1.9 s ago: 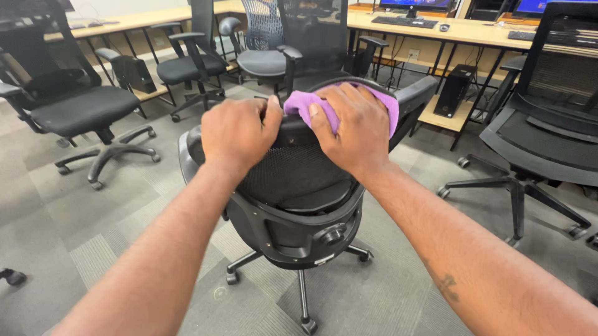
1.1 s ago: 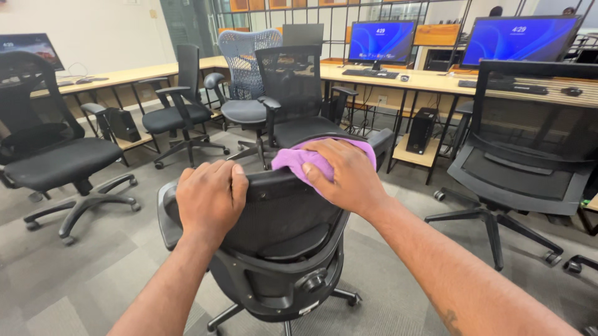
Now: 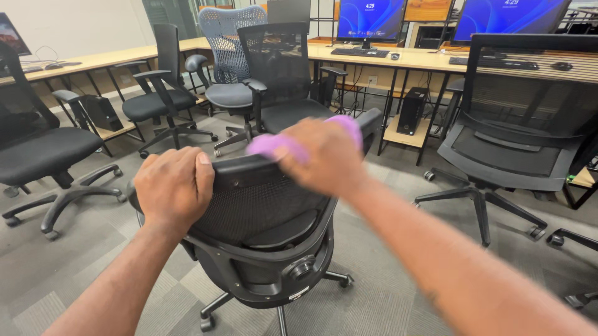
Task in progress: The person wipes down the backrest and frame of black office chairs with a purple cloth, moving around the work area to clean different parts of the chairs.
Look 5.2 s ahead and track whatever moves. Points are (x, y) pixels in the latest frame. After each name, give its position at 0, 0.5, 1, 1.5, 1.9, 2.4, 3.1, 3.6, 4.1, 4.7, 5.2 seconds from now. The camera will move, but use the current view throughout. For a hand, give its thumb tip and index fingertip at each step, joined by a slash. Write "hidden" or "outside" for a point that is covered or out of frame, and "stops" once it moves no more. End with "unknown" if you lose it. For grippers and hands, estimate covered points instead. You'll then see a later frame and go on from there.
purple cloth: (304, 142) (290, 149) (346, 125) (346, 125) (321, 155) (343, 118) (364, 129) (343, 136) (281, 213) (257, 215) (335, 185)
black mesh office chair with lumbar knob: (266, 233) (269, 227) (277, 227) (277, 229) (276, 241) (263, 230) (268, 234) (268, 232) (258, 234) (262, 232) (266, 238)
left hand: (203, 154)/(202, 164) (196, 150)/(197, 159) (183, 149)/(184, 160) (168, 149)/(164, 161) (226, 140)/(214, 158) (210, 142)/(206, 159) (183, 145)/(183, 162) (195, 147)/(196, 164) (228, 214)/(179, 187) (186, 154)/(171, 179) (190, 160)/(182, 182)
right hand: (274, 155)/(282, 139) (221, 149)/(231, 149) (288, 135)/(294, 145) (347, 116)/(346, 110) (248, 155)/(258, 152) (341, 106)/(342, 115) (360, 114)/(363, 117) (322, 164)/(336, 149) (281, 211)/(293, 192) (241, 225)/(260, 203) (332, 179)/(357, 175)

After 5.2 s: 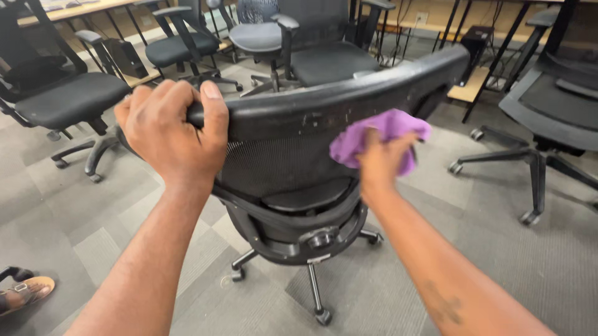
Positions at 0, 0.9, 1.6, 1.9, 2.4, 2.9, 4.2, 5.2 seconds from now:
purple cloth: (378, 138) (318, 184) (374, 155) (328, 177) (314, 160) (336, 167) (255, 210) (267, 221)
black mesh office chair with lumbar knob: (301, 194) (295, 220) (291, 219) (299, 217) (301, 205) (297, 202) (278, 200) (278, 200)
left hand: (208, 92)/(200, 121) (204, 106)/(195, 132) (208, 103)/(199, 130) (206, 123)/(190, 106) (280, 255)/(274, 210) (291, 264)/(283, 212) (246, 231)/(260, 216) (277, 221)/(283, 211)
right hand: (377, 130)/(407, 127) (289, 201)/(307, 170) (362, 180)/(372, 157) (323, 196)/(322, 168) (302, 178)/(294, 155) (317, 189)/(320, 168) (276, 259)/(255, 208) (301, 226)/(289, 195)

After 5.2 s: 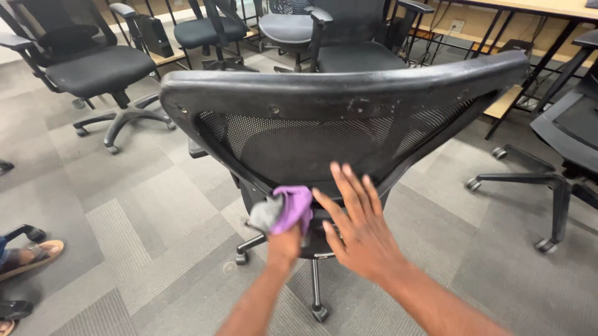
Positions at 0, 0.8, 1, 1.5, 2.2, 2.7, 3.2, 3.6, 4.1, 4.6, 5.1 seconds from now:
purple cloth: (284, 210) (339, 203) (376, 175) (317, 202) (336, 201) (379, 194) (397, 188) (354, 221) (372, 232) (363, 225) (345, 232)
black mesh office chair with lumbar knob: (308, 189) (308, 189) (308, 189) (317, 180) (316, 182) (314, 188) (323, 197) (332, 192) (330, 191) (324, 188) (325, 187)
left hand: (294, 212)/(301, 203) (345, 226)/(327, 187) (327, 226)/(297, 163) (296, 245)/(289, 197) (293, 253)/(285, 187) (299, 248)/(286, 188) (314, 205)/(297, 193) (333, 200)/(321, 188) stops
right hand: (325, 217)/(318, 184) (334, 217)/(342, 185) (380, 181)/(394, 162) (301, 218)/(298, 186) (348, 225)/(317, 201) (372, 213)/(367, 184) (395, 212)/(412, 185) (339, 248)/(363, 222) (372, 224)/(389, 217) (354, 238)/(381, 224) (355, 265)/(329, 243)

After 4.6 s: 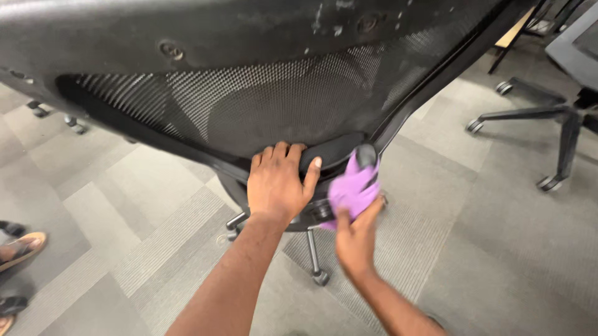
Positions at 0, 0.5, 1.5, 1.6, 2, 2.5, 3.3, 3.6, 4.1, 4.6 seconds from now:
purple cloth: (354, 187) (334, 197) (352, 209) (344, 227) (446, 143) (374, 181) (337, 230) (279, 243) (211, 175) (180, 159)
black mesh office chair with lumbar knob: (301, 149) (302, 147) (318, 155) (315, 156) (295, 158) (301, 163) (298, 152) (298, 152) (283, 157) (283, 156)
left hand: (317, 160)/(299, 148) (318, 158)/(301, 147) (322, 171)/(309, 152) (317, 174)/(305, 155) (273, 156)/(268, 153) (283, 155)/(275, 159) (289, 183)/(283, 166) (254, 235)/(272, 215) (230, 182)/(216, 180) (194, 164)/(171, 161)
right hand: (344, 203)/(375, 183) (347, 232)/(315, 211) (353, 210)/(357, 201) (342, 223)/(344, 220) (430, 158)/(455, 140) (368, 201)/(382, 181) (341, 232)/(340, 206) (268, 203)/(286, 202) (297, 147)/(299, 152) (296, 150)/(301, 152)

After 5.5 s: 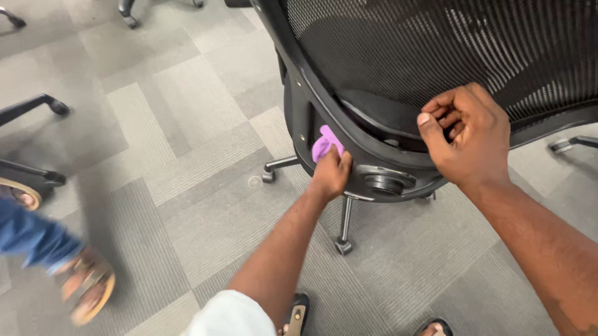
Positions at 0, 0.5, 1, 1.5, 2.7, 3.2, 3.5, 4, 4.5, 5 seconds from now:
purple cloth: (326, 144) (325, 145) (326, 149) (339, 177) (480, 124) (453, 126) (528, 119) (454, 121) (425, 156) (445, 154)
black mesh office chair with lumbar knob: (388, 119) (386, 113) (387, 119) (396, 119) (414, 104) (411, 103) (409, 111) (406, 106) (410, 112) (409, 110)
left hand: (346, 155)/(340, 155) (345, 153)/(350, 144) (325, 131)/(333, 125) (347, 182)/(338, 168) (406, 152)/(387, 90) (394, 165)/(386, 102) (414, 156)/(379, 90) (402, 163)/(385, 106) (374, 169)/(387, 93) (370, 165)/(394, 98)
right hand: (422, 116)/(430, 118) (422, 116)/(432, 116) (421, 121)/(429, 122) (423, 127)/(436, 115) (440, 142)/(436, 114) (385, 119)/(393, 91) (503, 125)/(506, 108) (408, 143)/(405, 107) (405, 192)/(404, 167) (430, 185)/(430, 159)

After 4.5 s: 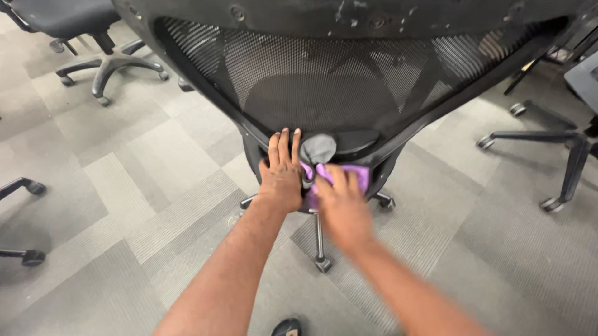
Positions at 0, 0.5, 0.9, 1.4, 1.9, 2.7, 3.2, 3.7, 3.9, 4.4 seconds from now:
purple cloth: (332, 173) (343, 168) (408, 133) (436, 136) (406, 179) (352, 40) (302, 103) (310, 172) (298, 142) (378, 111)
black mesh office chair with lumbar knob: (320, 140) (318, 139) (324, 138) (321, 139) (317, 133) (291, 115) (293, 121) (294, 124) (294, 114) (289, 98)
left hand: (301, 189)/(294, 131) (296, 187)/(299, 133) (296, 188)/(299, 133) (297, 192)/(298, 135) (262, 167)/(276, 119) outside unknown
right hand: (323, 203)/(319, 184) (339, 194)/(333, 174) (399, 159)/(393, 135) (407, 153)/(397, 133) (416, 164)/(409, 153) (336, 81)/(380, 24) (289, 113)/(311, 65) (292, 160)/(312, 130) (285, 143)/(304, 116) (371, 103)/(389, 83)

